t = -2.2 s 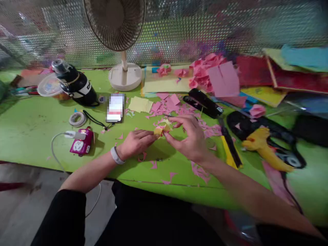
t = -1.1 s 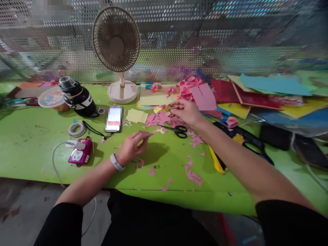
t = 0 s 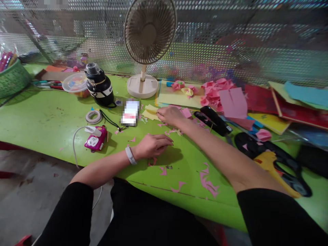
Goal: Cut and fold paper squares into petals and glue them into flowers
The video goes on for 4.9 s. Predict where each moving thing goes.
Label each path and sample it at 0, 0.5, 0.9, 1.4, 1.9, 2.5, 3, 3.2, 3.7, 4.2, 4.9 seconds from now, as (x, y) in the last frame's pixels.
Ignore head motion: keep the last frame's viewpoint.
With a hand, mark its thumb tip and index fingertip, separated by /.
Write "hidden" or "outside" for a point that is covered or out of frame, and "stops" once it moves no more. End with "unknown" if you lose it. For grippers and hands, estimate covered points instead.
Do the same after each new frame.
yellow paper piece: (152, 110) (153, 112) (159, 115) (168, 130) (169, 132) (169, 132) (169, 133) (170, 133) (171, 133) (169, 130) (176, 131)
left hand: (168, 146)/(173, 146) (165, 140)/(171, 140) (160, 125)/(158, 114) (170, 137)/(167, 128) (171, 135)/(167, 129) (171, 136)/(167, 129) (171, 136)/(167, 130) (172, 139)/(168, 133) (171, 139)/(167, 127) (169, 134)/(164, 124) (169, 137)/(164, 121)
right hand: (158, 113)/(159, 117) (158, 113)/(160, 117) (167, 120)/(163, 120) (176, 136)/(172, 135) (176, 134)/(179, 128) (176, 136)/(177, 135) (175, 136)/(177, 138) (177, 135)/(180, 138) (173, 139)/(172, 140) (180, 139)/(179, 141) (181, 136)/(183, 142)

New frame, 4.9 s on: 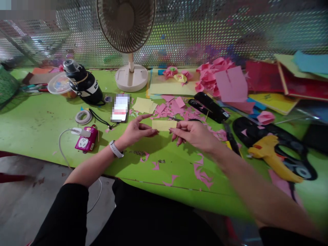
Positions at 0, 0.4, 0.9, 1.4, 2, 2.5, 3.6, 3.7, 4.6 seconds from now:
yellow paper piece: (164, 125) (158, 126) (157, 130) (160, 133) (160, 134) stops
left hand: (156, 132)/(152, 116) (155, 124)/(155, 129) (158, 131)/(153, 135) (163, 140)/(163, 139) (163, 140)/(164, 140) (163, 140)/(161, 143) (163, 141)/(163, 147) stops
right hand: (168, 130)/(173, 136) (161, 135)/(161, 140) (166, 138)/(159, 137) (163, 134)/(165, 135) (162, 135)/(163, 135) (166, 129)/(169, 135) (161, 134)/(167, 141) stops

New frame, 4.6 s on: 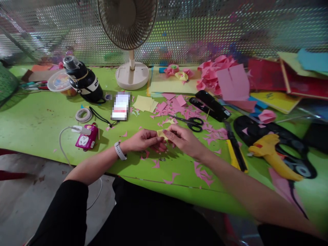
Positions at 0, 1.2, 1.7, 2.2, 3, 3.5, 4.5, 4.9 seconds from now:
yellow paper piece: (162, 134) (157, 125) (155, 124) (155, 122) (151, 119) stops
black scissors: (190, 122) (190, 122) (191, 125) (190, 126) (164, 133) stops
left hand: (166, 140)/(163, 146) (159, 127)/(156, 130) (158, 127)/(156, 130) (157, 125)/(155, 130) (154, 121)/(151, 126) stops
right hand: (161, 134)/(167, 141) (199, 127)/(199, 122) (202, 129)/(202, 126) (187, 138)/(184, 132) (164, 142)/(168, 140) (163, 141)/(168, 140) (163, 139)/(170, 140) (163, 141)/(171, 140)

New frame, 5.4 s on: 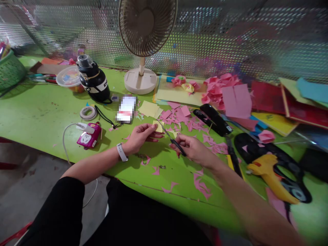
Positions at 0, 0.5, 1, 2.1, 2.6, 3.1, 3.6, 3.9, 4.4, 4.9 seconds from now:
yellow paper piece: (158, 127) (158, 129) (158, 129) (158, 129) (159, 127) (159, 133) (162, 133) (163, 135) (162, 137) (159, 138)
black scissors: (172, 140) (172, 140) (172, 140) (173, 141) (189, 131) (199, 133) (196, 136) (197, 136) (199, 137) (203, 138)
left hand: (158, 126)/(157, 131) (158, 127)/(158, 129) (159, 127)/(157, 129) (158, 127)/(157, 129) (155, 123)/(155, 128) (161, 134)/(161, 125) (161, 136)/(160, 124) (163, 138)/(161, 123) (160, 136)/(160, 126) (159, 133)/(159, 128)
right hand: (167, 147)/(175, 148) (168, 147)/(174, 148) (168, 146)/(175, 148) (168, 146)/(175, 150) (181, 137)/(187, 139) (200, 137)/(206, 138) (198, 140)/(206, 141) (176, 137)/(177, 141) (181, 128)/(184, 132) (187, 112)/(189, 113)

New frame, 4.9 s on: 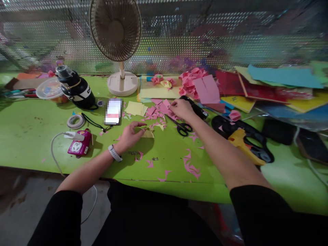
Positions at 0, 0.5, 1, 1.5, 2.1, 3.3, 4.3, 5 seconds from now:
pink paper piece: (167, 107) (150, 129) (153, 133) (155, 133) (154, 133) (155, 138) (154, 132) (148, 126)
left hand: (146, 130)/(146, 126) (150, 128)/(150, 131) (154, 134)/(153, 136) (156, 137)/(158, 136) (156, 137)/(157, 137) (159, 141)/(158, 148) (155, 134)/(155, 137) (149, 128)/(149, 128)
right hand: (169, 107)/(171, 108) (155, 132)/(155, 132) (159, 137)/(155, 139) (155, 133)/(157, 133) (155, 135)/(156, 135) (154, 136)/(161, 145) (164, 129)/(171, 137) (183, 133)/(186, 128)

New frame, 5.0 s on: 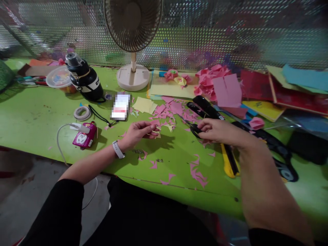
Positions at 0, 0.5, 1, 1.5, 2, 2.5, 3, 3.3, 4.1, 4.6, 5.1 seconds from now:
black scissors: (192, 127) (165, 134) (166, 134) (166, 134) (167, 134) (167, 134) (168, 135) (172, 133) (184, 127) (179, 123) (179, 123)
pink paper piece: (155, 124) (153, 120) (153, 122) (153, 122) (155, 124) (155, 124) (156, 125) (156, 125) (156, 128) (159, 132) (170, 125)
left hand: (157, 127)/(156, 127) (153, 122)/(154, 124) (155, 124)/(156, 126) (154, 123)/(155, 125) (155, 125)/(156, 127) (154, 124)/(155, 126) (154, 124)/(155, 126) (154, 123)/(153, 125) (155, 129)/(155, 123) (158, 132)/(156, 125) (153, 135)/(148, 127)
right hand: (193, 136)/(197, 130) (165, 144)/(168, 139) (164, 144)/(168, 141) (163, 143)/(171, 141) (164, 144)/(172, 141) (164, 143)/(171, 142) (164, 143)/(172, 142) (169, 139)/(177, 139) (183, 132)/(192, 133) (167, 135)/(166, 135) (170, 128)/(171, 130)

